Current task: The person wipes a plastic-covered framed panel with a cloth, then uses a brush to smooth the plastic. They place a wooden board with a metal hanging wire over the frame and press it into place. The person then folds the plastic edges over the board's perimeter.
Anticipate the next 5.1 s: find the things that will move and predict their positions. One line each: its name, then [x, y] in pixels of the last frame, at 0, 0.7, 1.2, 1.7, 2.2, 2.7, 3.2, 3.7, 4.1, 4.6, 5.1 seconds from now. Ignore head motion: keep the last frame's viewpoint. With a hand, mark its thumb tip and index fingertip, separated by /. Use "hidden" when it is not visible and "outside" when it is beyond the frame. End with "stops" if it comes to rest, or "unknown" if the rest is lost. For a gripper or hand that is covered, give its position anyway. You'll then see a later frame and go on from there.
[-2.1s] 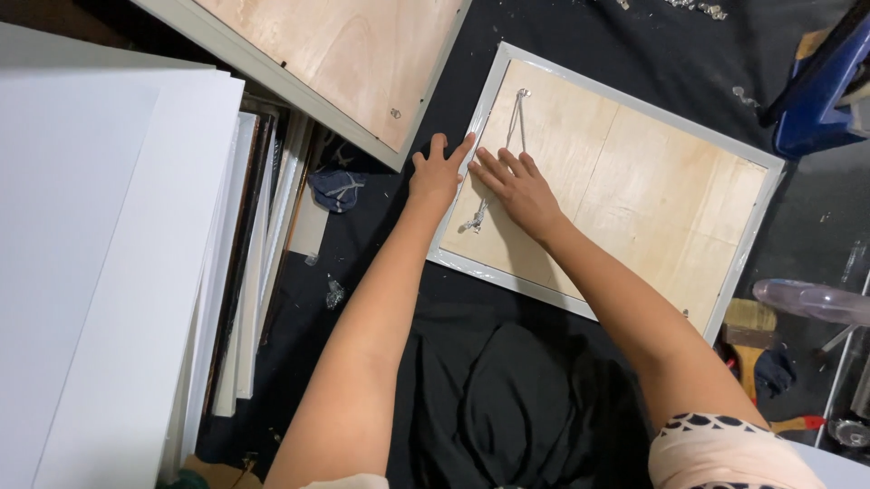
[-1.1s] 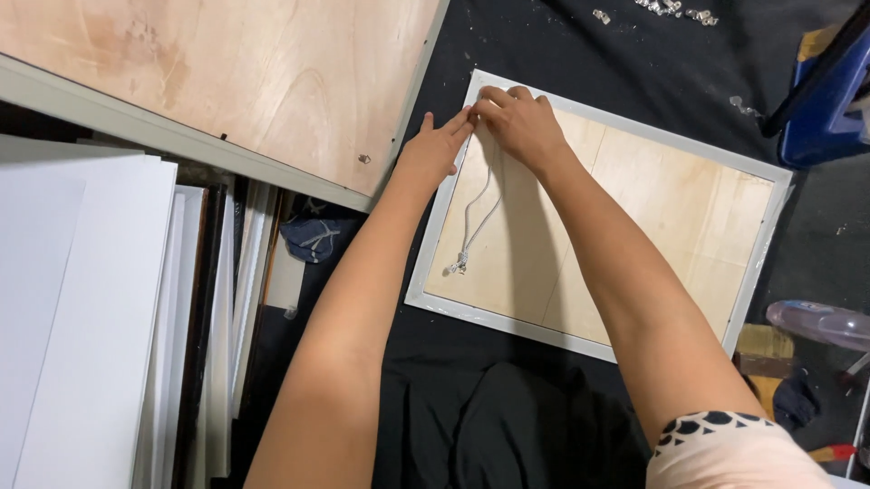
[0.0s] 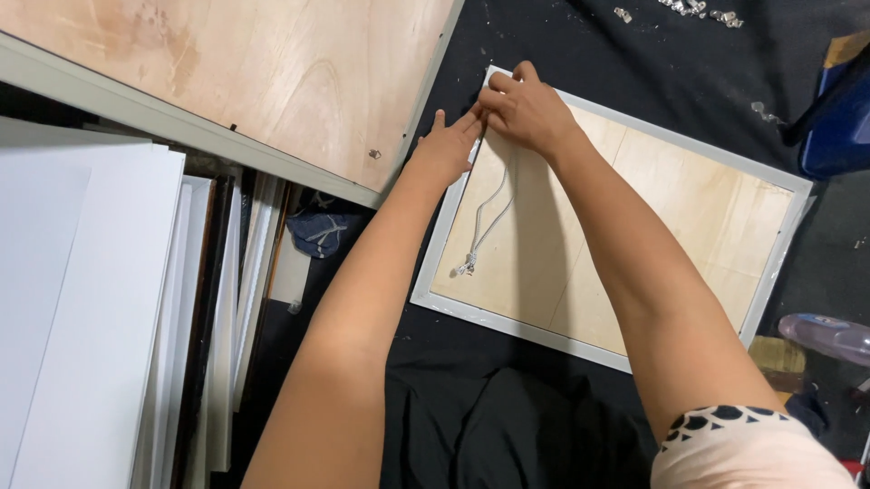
left hand: [468, 164]/[483, 114] [466, 163]/[484, 117] [463, 149]/[488, 113] [480, 141]/[484, 118] [480, 135]/[485, 121] [460, 141]/[479, 128] [488, 188]/[489, 116] [478, 187]/[480, 113] [450, 250]/[422, 198] [458, 255]/[432, 216] [441, 234]/[436, 216]
right hand: [487, 108]/[489, 104] [495, 120]/[490, 111] [495, 114]/[492, 107] [505, 111]/[506, 106] [511, 110]/[507, 108] [515, 119]/[502, 119] [483, 163]/[498, 110] [550, 154]/[587, 109] [551, 174]/[571, 140] [456, 283]/[468, 246] [462, 215]/[452, 214]

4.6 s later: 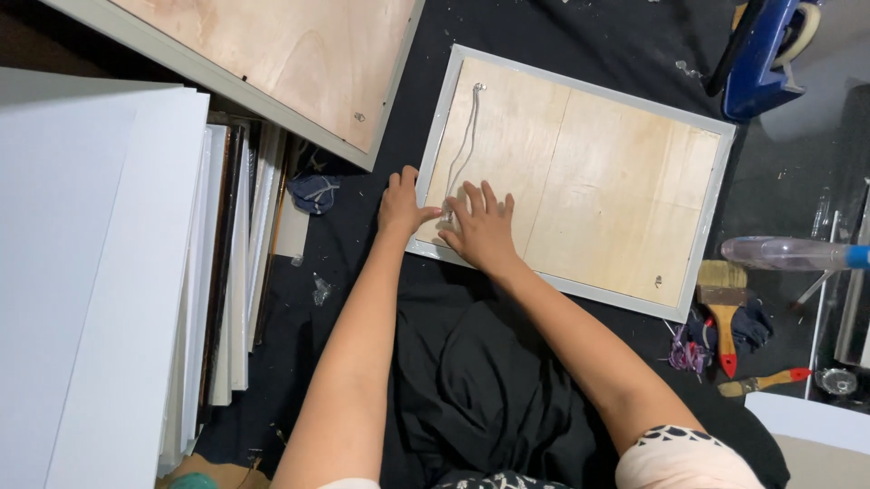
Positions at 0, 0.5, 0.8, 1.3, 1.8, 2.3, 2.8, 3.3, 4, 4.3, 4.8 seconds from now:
wooden backing board with hanging wire in gray frame: [572, 179] [571, 182] [572, 178] [572, 180] [575, 179] [566, 182] [553, 182] [549, 184] [547, 182] [555, 185] [561, 182]
left hand: [441, 211]/[416, 179] [425, 194]/[419, 180] [421, 196]/[416, 181] [421, 194]/[417, 183] [432, 206]/[416, 179] [422, 195]/[403, 178] [497, 159]/[483, 122] [536, 163]/[544, 104] [465, 75]/[477, 70] [470, 79]/[480, 78] [474, 84]/[487, 75]
right hand: [441, 234]/[449, 202] [443, 178]/[434, 177] [444, 186]/[431, 180] [463, 209]/[436, 184] [546, 243]/[534, 223] [670, 252]/[702, 253] [655, 242]/[682, 239] [658, 242]/[682, 231] [588, 170]/[594, 157] [521, 75]/[519, 69] [518, 73]/[526, 75]

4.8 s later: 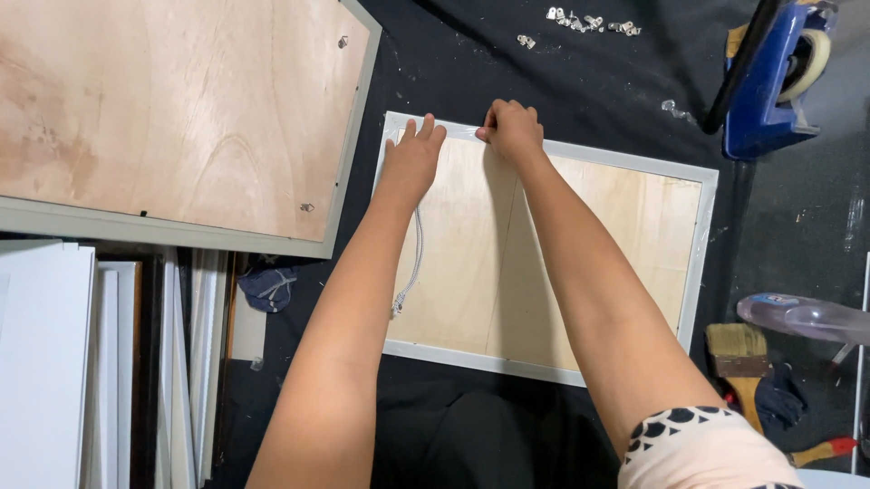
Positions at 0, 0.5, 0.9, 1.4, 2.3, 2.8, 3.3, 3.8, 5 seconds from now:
wooden backing board with hanging wire in gray frame: [537, 250] [541, 248] [541, 250] [539, 249] [543, 251] [540, 249] [523, 252] [522, 251] [517, 266]
left hand: [425, 154]/[440, 141] [421, 157]/[436, 136] [429, 144]/[439, 139] [426, 151]/[441, 133] [421, 177]/[441, 138] [417, 175]/[437, 139] [497, 216]/[486, 161] [527, 190]/[527, 147] [508, 365]/[493, 302]
right hand: [478, 129]/[488, 130] [461, 133]/[463, 118] [460, 131]/[462, 127] [461, 132]/[465, 123] [470, 133]/[475, 130] [490, 122]/[473, 127] [552, 206]/[570, 173] [557, 187]/[571, 164] [588, 234]/[603, 205]

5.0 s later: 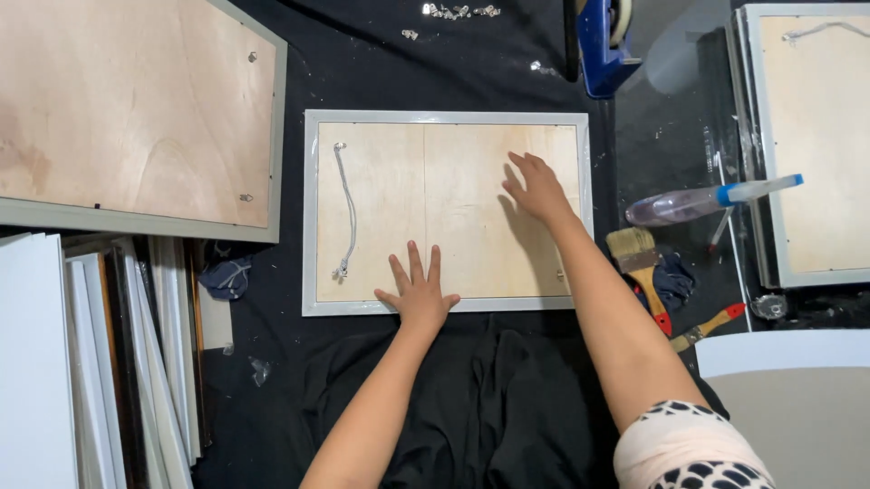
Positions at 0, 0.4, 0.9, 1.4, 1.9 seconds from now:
left hand: [456, 299]/[434, 251] [454, 296]/[434, 249] [442, 298]/[440, 264] [438, 316]/[424, 261] [436, 301]/[423, 262]
right hand: [502, 180]/[510, 155] [540, 280]/[558, 242] [501, 276]/[503, 273] [441, 299]/[443, 294] [599, 244]/[599, 245]

